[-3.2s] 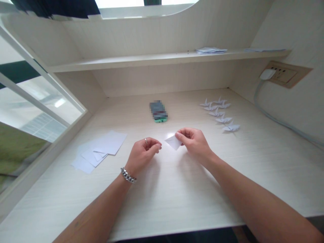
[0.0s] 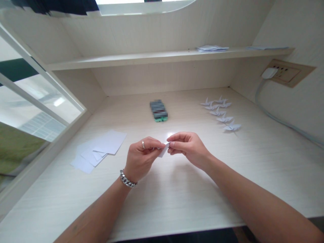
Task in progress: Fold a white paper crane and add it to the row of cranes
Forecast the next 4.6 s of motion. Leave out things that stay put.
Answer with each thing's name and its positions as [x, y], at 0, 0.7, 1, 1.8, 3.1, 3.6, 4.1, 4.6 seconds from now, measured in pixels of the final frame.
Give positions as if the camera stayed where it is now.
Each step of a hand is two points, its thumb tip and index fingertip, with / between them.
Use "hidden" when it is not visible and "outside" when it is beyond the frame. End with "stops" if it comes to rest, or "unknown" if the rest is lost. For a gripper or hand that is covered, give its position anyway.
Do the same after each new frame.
left hand: [165, 148]/[166, 149] [165, 150]/[166, 150] [165, 150]/[167, 150] [165, 149]/[168, 150] [167, 151]/[167, 144] [165, 144]/[164, 143] [165, 148]/[165, 144] [163, 145]/[163, 140]
right hand: [169, 145]/[168, 141] [170, 144]/[167, 143] [171, 141]/[168, 142] [168, 144]/[168, 143] [167, 147]/[167, 148] [167, 145]/[166, 146] [165, 147]/[165, 150] [164, 147]/[165, 149]

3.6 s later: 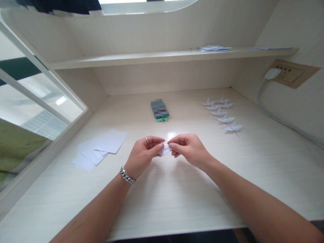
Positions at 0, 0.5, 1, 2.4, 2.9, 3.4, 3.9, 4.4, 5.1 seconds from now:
right hand: [168, 145]/[167, 146] [166, 147]/[166, 149] stops

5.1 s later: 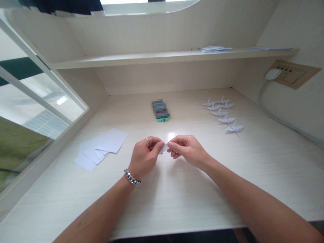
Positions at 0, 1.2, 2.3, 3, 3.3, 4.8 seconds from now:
folded white origami paper: [164, 148] [164, 147] [162, 147] [162, 148] [162, 150] [172, 153]
left hand: [165, 143]/[163, 146] [166, 143]/[164, 146] [166, 144]/[164, 146] [165, 146]/[163, 149] [167, 148]/[165, 151] [168, 151]/[168, 157]
right hand: [168, 144]/[168, 150] [169, 145]/[169, 150] [170, 145]/[169, 149] [175, 150]/[173, 153] [171, 149]/[171, 153] [175, 145]/[175, 148]

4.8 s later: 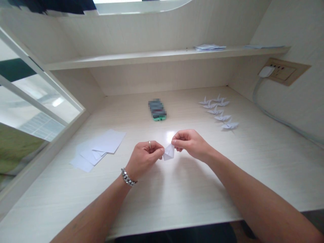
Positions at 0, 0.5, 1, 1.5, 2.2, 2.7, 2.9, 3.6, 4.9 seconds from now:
folded white origami paper: [169, 152] [171, 149] [170, 153] [167, 155] [167, 144] [167, 150] [166, 148] [169, 145] [168, 150]
left hand: [165, 150]/[165, 155] [162, 148]/[163, 152] [165, 152]/[166, 156] [167, 150]/[167, 153] [167, 145]/[166, 146] [168, 148]/[166, 152] [165, 146]/[163, 150] [169, 152]/[168, 152] [171, 150]/[168, 155]
right hand: [172, 143]/[172, 146] [175, 141]/[176, 144] [172, 145]/[173, 148] [170, 148]/[170, 151] [173, 138]/[173, 141] [173, 146]/[171, 150] [177, 143]/[176, 147] [170, 136]/[170, 140] [167, 139]/[168, 134]

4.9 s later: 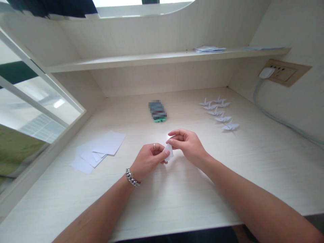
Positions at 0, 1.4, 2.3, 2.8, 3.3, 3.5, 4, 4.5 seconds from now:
folded white origami paper: [169, 152] [162, 132] [166, 141] [166, 141] [167, 142] [167, 142] stops
left hand: [172, 152]/[168, 157] [163, 132]/[162, 130] [165, 136]/[164, 142] stops
right hand: [168, 141]/[168, 135] [165, 134]/[164, 129] [166, 135]/[166, 140] [169, 134]/[167, 139] [169, 135]/[168, 139] [169, 137]/[168, 139] [169, 141]/[167, 141] [167, 138]/[165, 136]

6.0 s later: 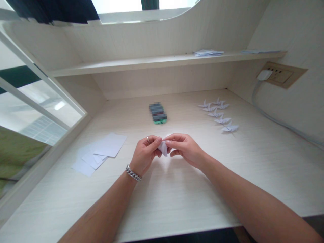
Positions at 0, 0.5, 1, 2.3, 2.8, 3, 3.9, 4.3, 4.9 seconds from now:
folded white origami paper: [163, 146] [162, 147] [163, 148] [165, 140] [168, 141] [168, 141] [163, 142] [161, 142] [166, 141]
left hand: [164, 139]/[163, 145] [165, 140]/[164, 146] [165, 140]/[163, 147] [168, 145]/[164, 142] [167, 146]/[166, 148] [164, 144]/[163, 144] [164, 145]/[160, 135] [162, 143]/[161, 135] [160, 143]/[165, 133]
right hand: [166, 143]/[163, 143] [166, 143]/[164, 143] [166, 143]/[164, 145] [168, 141]/[169, 140] [170, 146]/[164, 135] [171, 146]/[167, 139] [168, 144]/[165, 136] [166, 147]/[161, 137] [173, 142]/[166, 136]

